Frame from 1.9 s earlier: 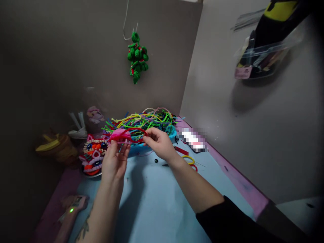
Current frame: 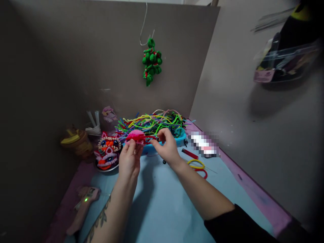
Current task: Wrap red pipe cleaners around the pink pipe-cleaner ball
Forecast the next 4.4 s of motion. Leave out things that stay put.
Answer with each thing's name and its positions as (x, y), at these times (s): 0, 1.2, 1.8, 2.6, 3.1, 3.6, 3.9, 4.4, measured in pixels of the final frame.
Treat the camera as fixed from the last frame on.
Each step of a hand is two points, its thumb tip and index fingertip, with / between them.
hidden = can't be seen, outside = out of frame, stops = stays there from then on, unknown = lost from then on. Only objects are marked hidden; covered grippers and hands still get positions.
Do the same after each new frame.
pink pipe-cleaner ball: (136, 136) (144, 137) (148, 140) (143, 134) (144, 135) (139, 135) stops
red pipe cleaner: (151, 137) (148, 137) (166, 131) (160, 163) (157, 167) (151, 168) (156, 165) (158, 159)
left hand: (135, 139)/(134, 141) (152, 147)/(146, 142) (153, 147)/(148, 143) (145, 145)/(138, 140) (144, 145)/(142, 146) (136, 140)/(135, 141) (137, 142)/(137, 144) (138, 142)/(136, 144)
right hand: (151, 141)/(153, 140) (150, 140)/(152, 142) (176, 127)/(178, 126) (153, 140)/(154, 141) (150, 144)/(149, 147) (151, 142)/(149, 143) (150, 143)/(148, 145) (151, 143)/(146, 140)

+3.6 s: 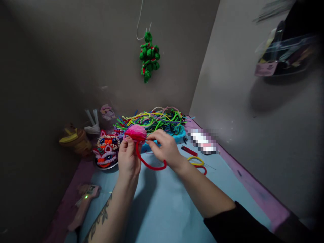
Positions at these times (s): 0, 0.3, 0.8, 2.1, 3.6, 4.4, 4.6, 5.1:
pink pipe-cleaner ball: (136, 133) (138, 133) (137, 133) (140, 134) (145, 135) (136, 134) (140, 134) (144, 137)
red pipe cleaner: (148, 166) (154, 162) (156, 157) (156, 138) (161, 152) (145, 157) (145, 157) (151, 160)
left hand: (133, 138)/(132, 139) (134, 140)/(135, 142) (135, 140)/(134, 142) (142, 142)/(129, 133) (146, 142)/(143, 141) (138, 140)/(133, 136) (140, 141)/(134, 135) (139, 141)/(140, 142)
right hand: (149, 140)/(147, 141) (148, 141)/(145, 143) (149, 141)/(144, 139) (147, 143)/(146, 147) (150, 143)/(146, 140) (152, 145)/(141, 146) (150, 138)/(149, 126) (147, 142)/(147, 129)

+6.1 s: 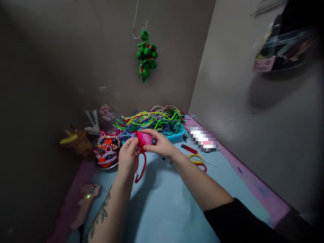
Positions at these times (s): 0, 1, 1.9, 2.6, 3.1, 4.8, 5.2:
pink pipe-cleaner ball: (144, 140) (138, 132) (135, 134) (140, 135) (142, 133) (138, 133) (129, 131)
red pipe cleaner: (145, 162) (143, 140) (144, 138) (146, 141) (147, 137) (145, 142) (139, 143)
left hand: (139, 139)/(138, 142) (138, 139)/(138, 142) (138, 137)/(137, 139) (140, 139)/(139, 142) (140, 139)/(139, 141) (142, 140)/(141, 144) (128, 136)/(127, 140)
right hand: (142, 149)/(140, 132) (146, 141)/(146, 143) (145, 138)/(144, 138) (147, 138)/(144, 143) (149, 136)/(146, 141) (144, 139)/(145, 142) (140, 149)/(142, 150)

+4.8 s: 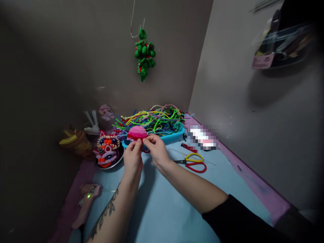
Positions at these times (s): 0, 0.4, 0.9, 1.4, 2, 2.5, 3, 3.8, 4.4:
pink pipe-cleaner ball: (137, 133) (127, 130) (131, 133) (138, 134) stops
red pipe cleaner: (144, 142) (138, 142) (144, 136) (147, 140) (148, 138) (150, 138) (147, 138) (147, 135) (147, 138)
left hand: (141, 140)/(140, 144) (127, 136)/(126, 140) (131, 137)/(130, 139) (137, 138)/(137, 139) (138, 139)/(137, 142) (140, 141)/(138, 143) (139, 140)/(137, 142) stops
right hand: (144, 139)/(145, 141) (140, 149)/(141, 149) (147, 139)/(147, 141) (151, 139)/(147, 140) (147, 138)/(147, 139) (147, 139)/(148, 140) (142, 141)/(144, 140) stops

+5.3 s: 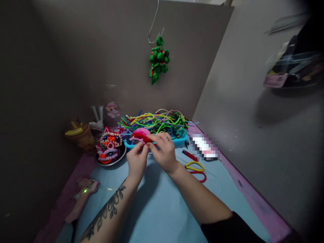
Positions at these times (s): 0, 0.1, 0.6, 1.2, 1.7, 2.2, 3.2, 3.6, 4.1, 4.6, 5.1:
pink pipe-cleaner ball: (141, 135) (144, 135) (157, 140) (146, 135) (141, 132) (139, 131) (150, 135) (154, 139) stops
red pipe cleaner: (146, 139) (146, 138) (166, 138) (154, 143) (147, 144) (144, 146) (147, 136) (151, 141) stops
left hand: (148, 145)/(150, 146) (152, 147)/(152, 146) (161, 152)/(162, 150) (143, 139)/(142, 140) (141, 140)/(138, 139) (138, 139)/(134, 136) (146, 145)/(144, 140) (152, 153)/(151, 142) (147, 142)/(146, 146) (145, 140)/(147, 142) (143, 138)/(148, 139)
right hand: (151, 143)/(146, 138) (151, 142)/(147, 142) (174, 130)/(170, 131) (164, 139)/(163, 143) (154, 147)/(152, 151) (151, 150)/(149, 154) (157, 147)/(159, 129) (154, 151)/(152, 130) (153, 152)/(149, 134) (155, 151)/(148, 136) (152, 147)/(151, 130)

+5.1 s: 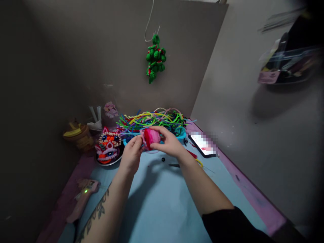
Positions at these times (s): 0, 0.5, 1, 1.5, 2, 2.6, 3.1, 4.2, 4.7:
pink pipe-cleaner ball: (151, 138) (151, 136) (141, 132) (141, 131) (142, 133) (142, 132) (141, 130) (151, 136) (139, 132)
red pipe cleaner: (147, 140) (154, 149) (145, 141) (151, 138) (152, 140) (152, 141) (149, 140) (153, 151) (143, 141)
left hand: (142, 137)/(146, 138) (147, 141)/(148, 142) (138, 136)/(137, 137) (137, 136)/(138, 136) (144, 138)/(141, 137) (148, 141)/(142, 140) (143, 139)/(137, 137) (148, 142)/(148, 138) (136, 134)/(135, 134)
right hand: (151, 145)/(149, 128) (154, 133)/(154, 127) (147, 144)/(147, 145) (150, 140)/(151, 143) (149, 142)/(150, 144) (149, 142)/(150, 145) (147, 141)/(148, 142) (149, 140)/(148, 127) (144, 145)/(144, 141)

